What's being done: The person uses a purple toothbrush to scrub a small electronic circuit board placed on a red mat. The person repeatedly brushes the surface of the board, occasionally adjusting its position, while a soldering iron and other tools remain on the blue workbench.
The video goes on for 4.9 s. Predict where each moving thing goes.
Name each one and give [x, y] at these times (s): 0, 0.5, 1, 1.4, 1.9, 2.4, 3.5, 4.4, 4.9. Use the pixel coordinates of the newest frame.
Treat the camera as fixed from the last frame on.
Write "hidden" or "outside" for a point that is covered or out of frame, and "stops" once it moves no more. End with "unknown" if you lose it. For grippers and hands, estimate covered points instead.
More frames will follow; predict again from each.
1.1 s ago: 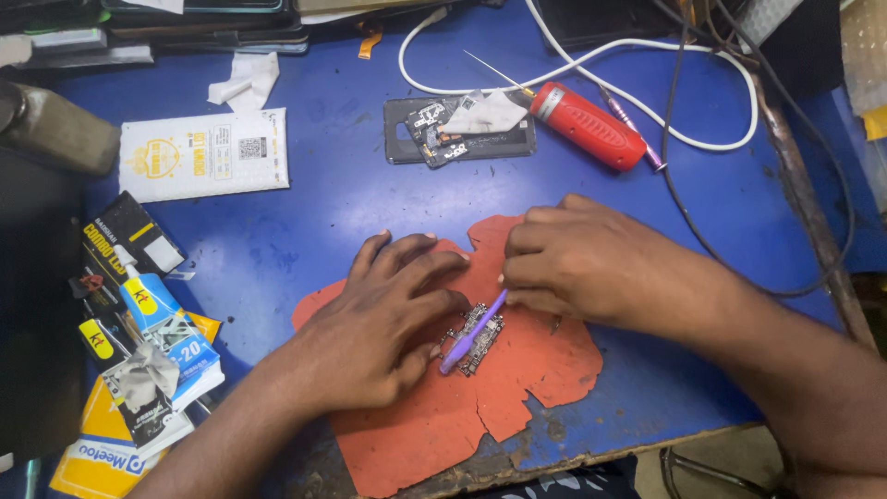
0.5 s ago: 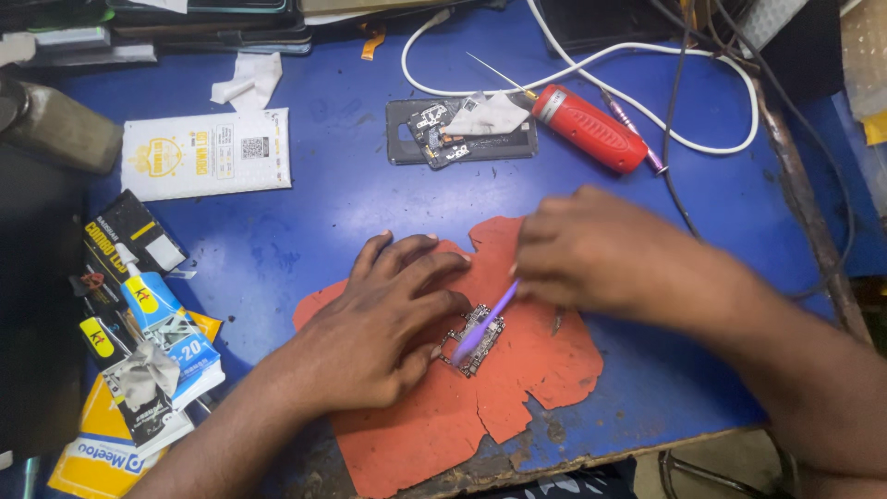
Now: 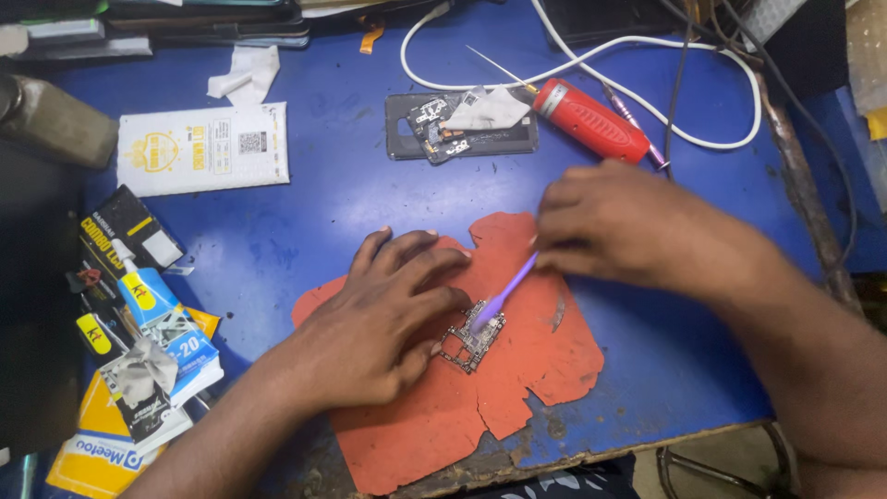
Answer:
purple toothbrush: [504, 292] [482, 332] [515, 290] [490, 304] [504, 290] [474, 324] [503, 289] [488, 323] [502, 292]

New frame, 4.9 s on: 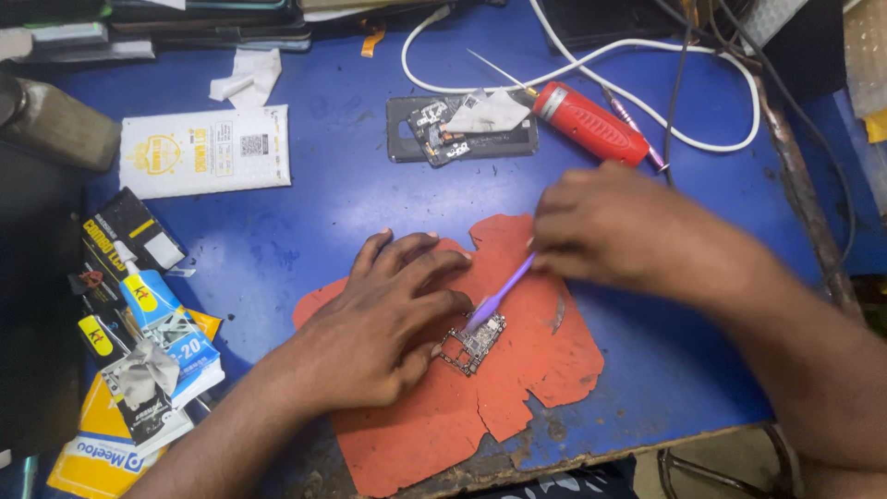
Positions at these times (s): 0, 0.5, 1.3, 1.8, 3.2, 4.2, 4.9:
purple toothbrush: [502, 292] [496, 319] [503, 294] [505, 299] [506, 291] [494, 313] [487, 327]

